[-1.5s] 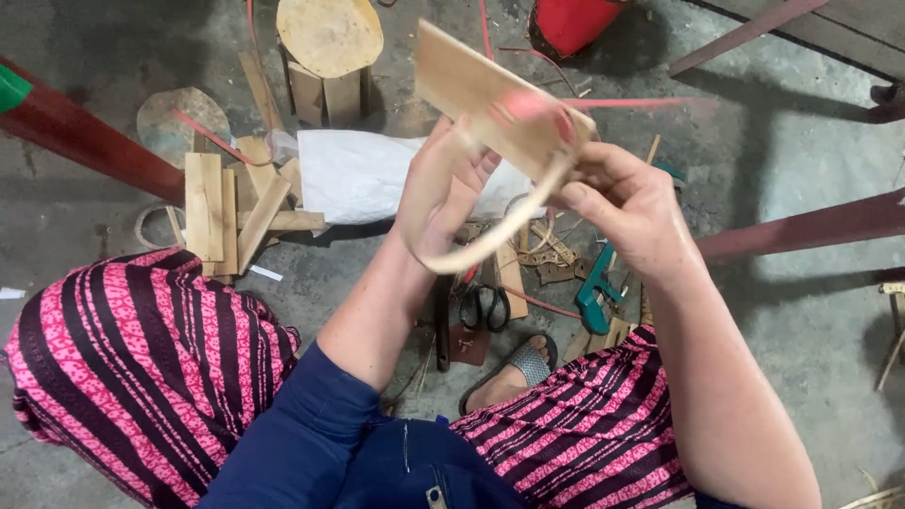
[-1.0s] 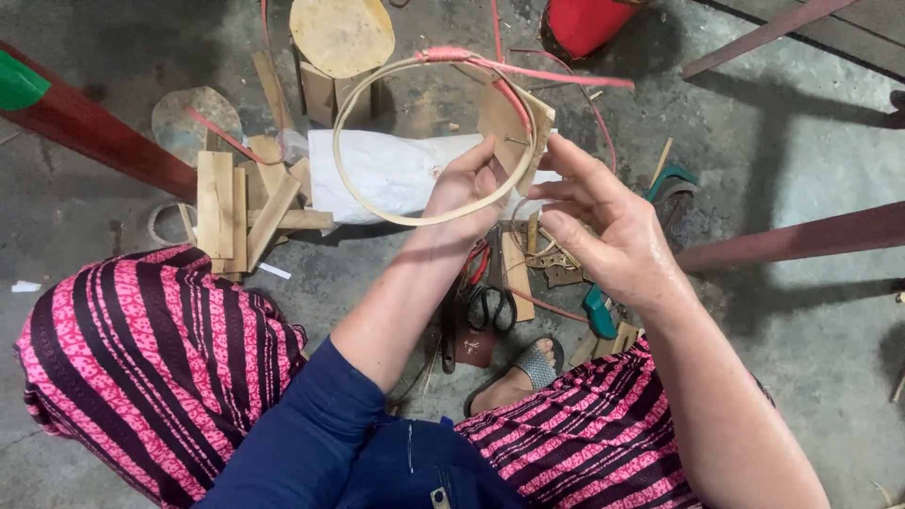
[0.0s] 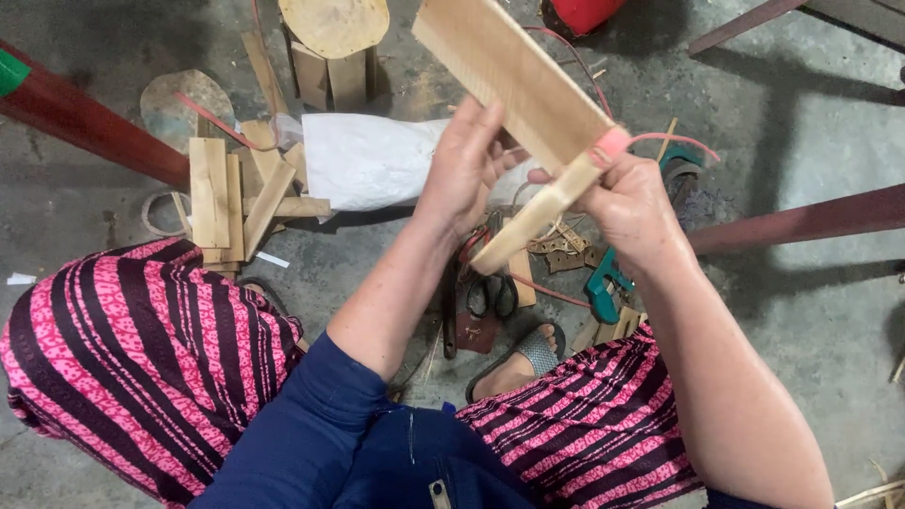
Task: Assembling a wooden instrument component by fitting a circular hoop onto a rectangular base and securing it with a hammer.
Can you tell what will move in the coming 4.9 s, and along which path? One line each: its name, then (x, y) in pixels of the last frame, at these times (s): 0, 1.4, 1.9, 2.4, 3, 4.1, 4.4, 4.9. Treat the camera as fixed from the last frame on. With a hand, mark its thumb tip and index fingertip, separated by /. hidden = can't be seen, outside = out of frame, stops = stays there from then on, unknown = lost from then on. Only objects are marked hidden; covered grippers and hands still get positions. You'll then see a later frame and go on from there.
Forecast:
bamboo hoop with attached wooden slat: (554, 130) hidden hidden hidden (712, 117) (618, 167) (613, 166) (599, 165)
wooden slat with dark grain: (208, 192) (217, 193) (226, 194) (226, 201) (241, 124) (508, 144) (502, 145) (501, 131)
left hand: (502, 107)/(511, 102) (227, 241)/(193, 233) (230, 244)/(209, 236) (250, 245)/(234, 240) (313, 176)/(307, 150) (525, 186)/(525, 158) (523, 184)/(522, 154) (526, 185)/(528, 148)

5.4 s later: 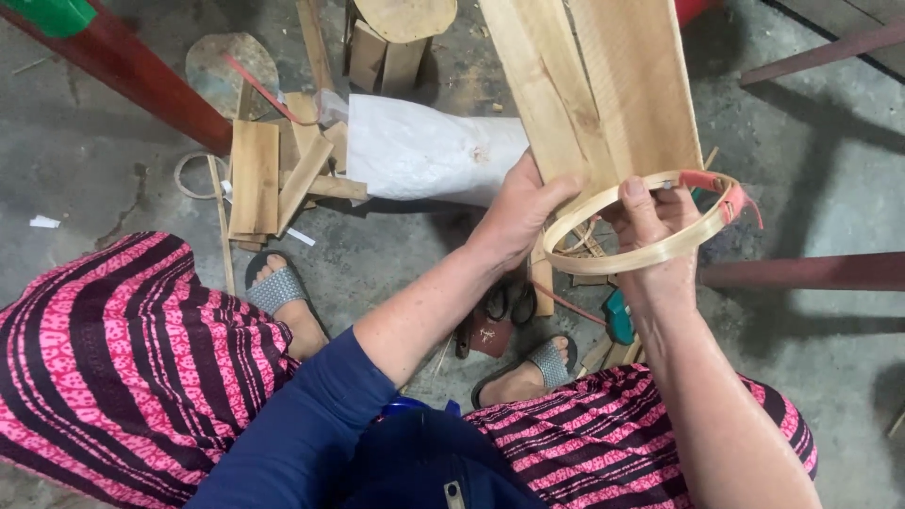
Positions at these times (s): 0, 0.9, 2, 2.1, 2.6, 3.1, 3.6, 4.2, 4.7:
bamboo hoop with attached wooden slat: (646, 158) (659, 155) (672, 156) (680, 155) (683, 155) (658, 149) (632, 150) (612, 140) (593, 157)
wooden slat with dark grain: (552, 99) (564, 104) (586, 119) (599, 121) (600, 118) (571, 112) (559, 110) (551, 99) (550, 110)
left hand: (585, 182)/(579, 139) (579, 184)/(578, 131) (579, 186)/(582, 115) (582, 197)/(585, 115) (608, 195)/(596, 167) (592, 186)/(577, 170) (575, 173)/(559, 159) (570, 176)/(557, 168) (555, 192)/(546, 184)
right hand: (629, 177)/(633, 177) (641, 164)/(646, 170) (652, 166)/(659, 175) (661, 163)/(665, 167) (665, 163)/(701, 165) (640, 160)/(661, 163) (620, 175)/(626, 170) (611, 170)/(604, 170) (588, 197)/(589, 190)

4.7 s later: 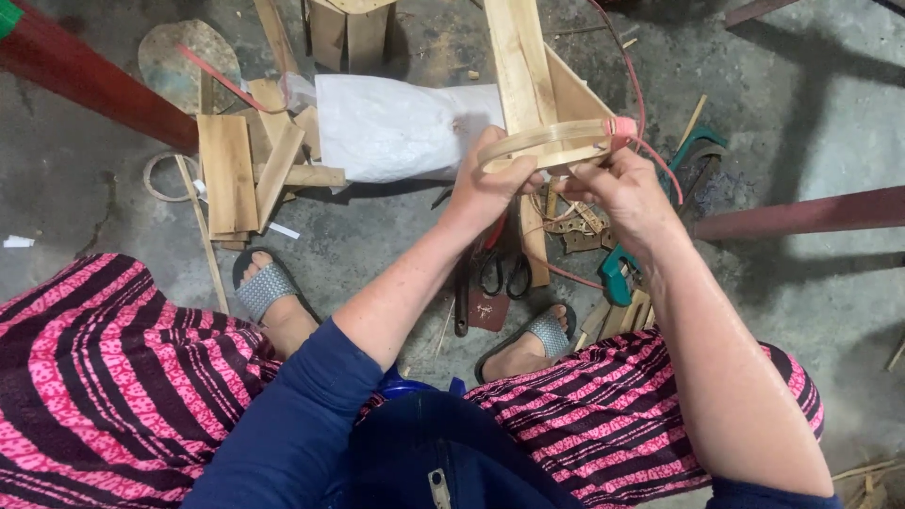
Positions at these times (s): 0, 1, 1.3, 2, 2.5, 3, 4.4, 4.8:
bamboo hoop with attached wooden slat: (573, 120) (477, 135) (483, 130) (488, 109) (491, 103) (485, 102) (472, 106) (474, 110)
wooden slat with dark grain: (523, 73) (438, 117) (441, 106) (450, 78) (455, 76) (449, 78) (436, 88) (439, 89)
left hand: (536, 161)/(527, 153) (458, 174)/(448, 167) (461, 164)/(447, 163) (463, 137)/(451, 136) (467, 136)/(456, 132) (457, 139)/(448, 134) (439, 133)/(443, 137) (434, 144)/(426, 142)
right hand: (570, 162)/(571, 156) (466, 180)/(468, 168) (476, 198)/(473, 188) (610, 151)/(610, 144) (608, 154)/(612, 154) (569, 154)/(568, 148) (496, 138)/(495, 130) (493, 142)/(494, 142)

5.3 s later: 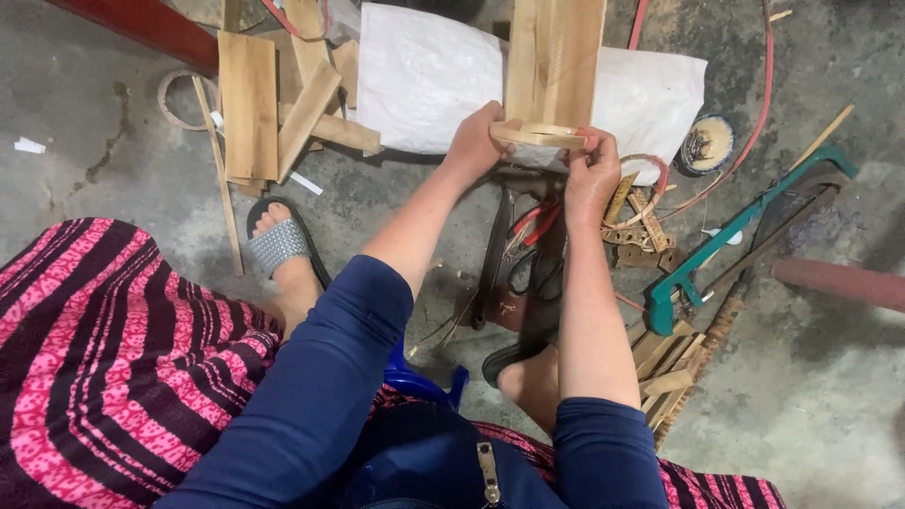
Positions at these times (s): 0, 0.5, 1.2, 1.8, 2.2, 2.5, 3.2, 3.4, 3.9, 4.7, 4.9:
left hand: (520, 128)/(510, 131) (523, 125)/(510, 133) (515, 131)/(512, 135) (517, 130)/(515, 134) (519, 126)/(518, 130) (523, 123)/(518, 131) (519, 126)/(519, 135) (523, 126)/(522, 134) (530, 115)/(525, 125) (538, 122)/(527, 129) (539, 118)/(531, 127)
right hand: (588, 133)/(580, 133) (585, 136)/(588, 132) (573, 150)/(585, 138) (574, 146)/(583, 138) (573, 157)/(596, 138) (546, 166)/(566, 142) (542, 137)/(545, 138) (542, 137)/(546, 138) (541, 130)/(543, 124) (539, 123)/(552, 139) (539, 130)/(549, 136)

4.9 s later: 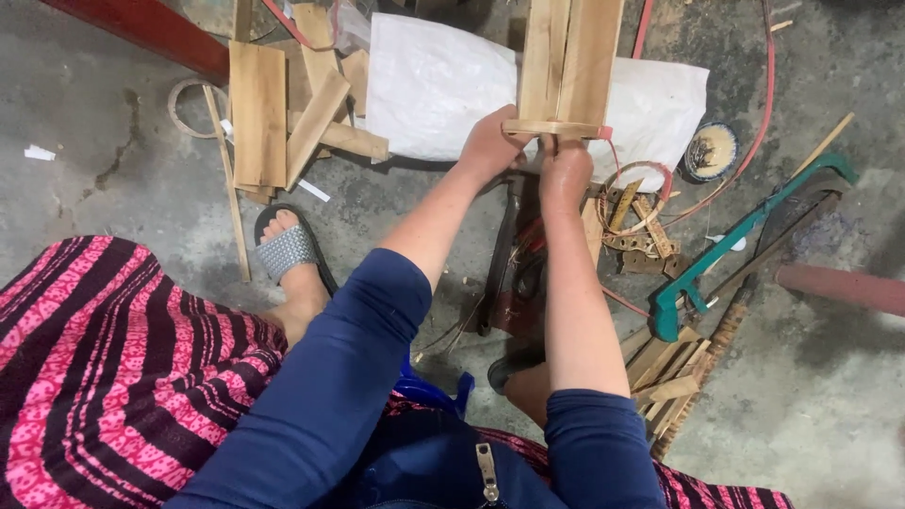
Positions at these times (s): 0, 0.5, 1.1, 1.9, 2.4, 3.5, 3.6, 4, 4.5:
left hand: (541, 123)/(533, 132) (542, 122)/(533, 131) (544, 121)/(534, 130) (546, 124)/(532, 134) (530, 134)/(522, 147) (544, 141)/(531, 150) (543, 142)/(531, 148) (538, 142)/(530, 147) (539, 136)/(534, 138)
right hand: (541, 135)/(551, 140) (554, 150)/(560, 146) (555, 135)/(558, 137) (551, 134)/(556, 129) (552, 140)/(550, 129) (545, 140)/(548, 141) (545, 135)/(550, 140) stops

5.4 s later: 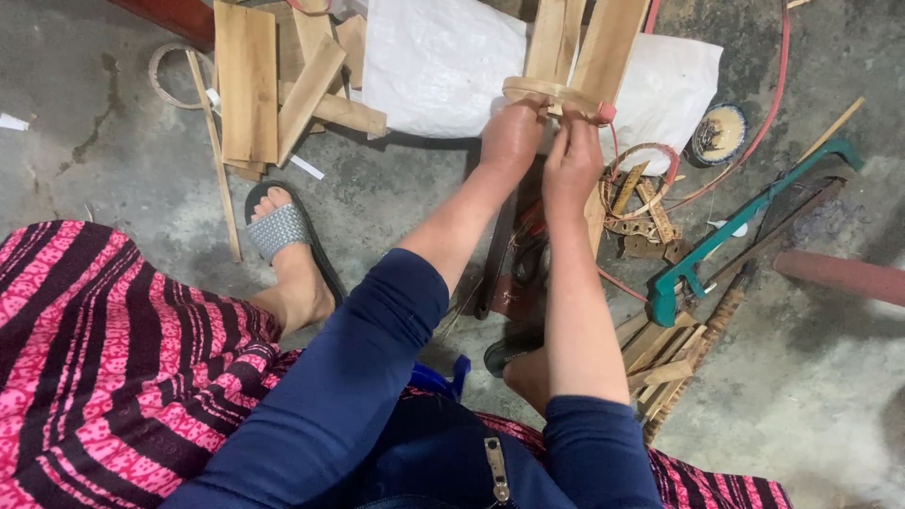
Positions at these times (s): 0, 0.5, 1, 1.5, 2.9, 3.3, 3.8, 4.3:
wooden slat with dark grain: (554, 42) (554, 41) (559, 26) (566, 13) (561, 16) (557, 20) stops
claw hammer: (496, 243) (496, 243) (493, 244) (533, 187) (542, 175) (555, 148) (520, 138) (503, 134)
right hand: (564, 126)/(560, 120) (494, 207)/(520, 209) (506, 223)/(522, 214) (553, 188)/(574, 178) (553, 178)/(574, 168) (566, 149)/(580, 142) (559, 149)/(577, 143) (536, 149)/(569, 136)

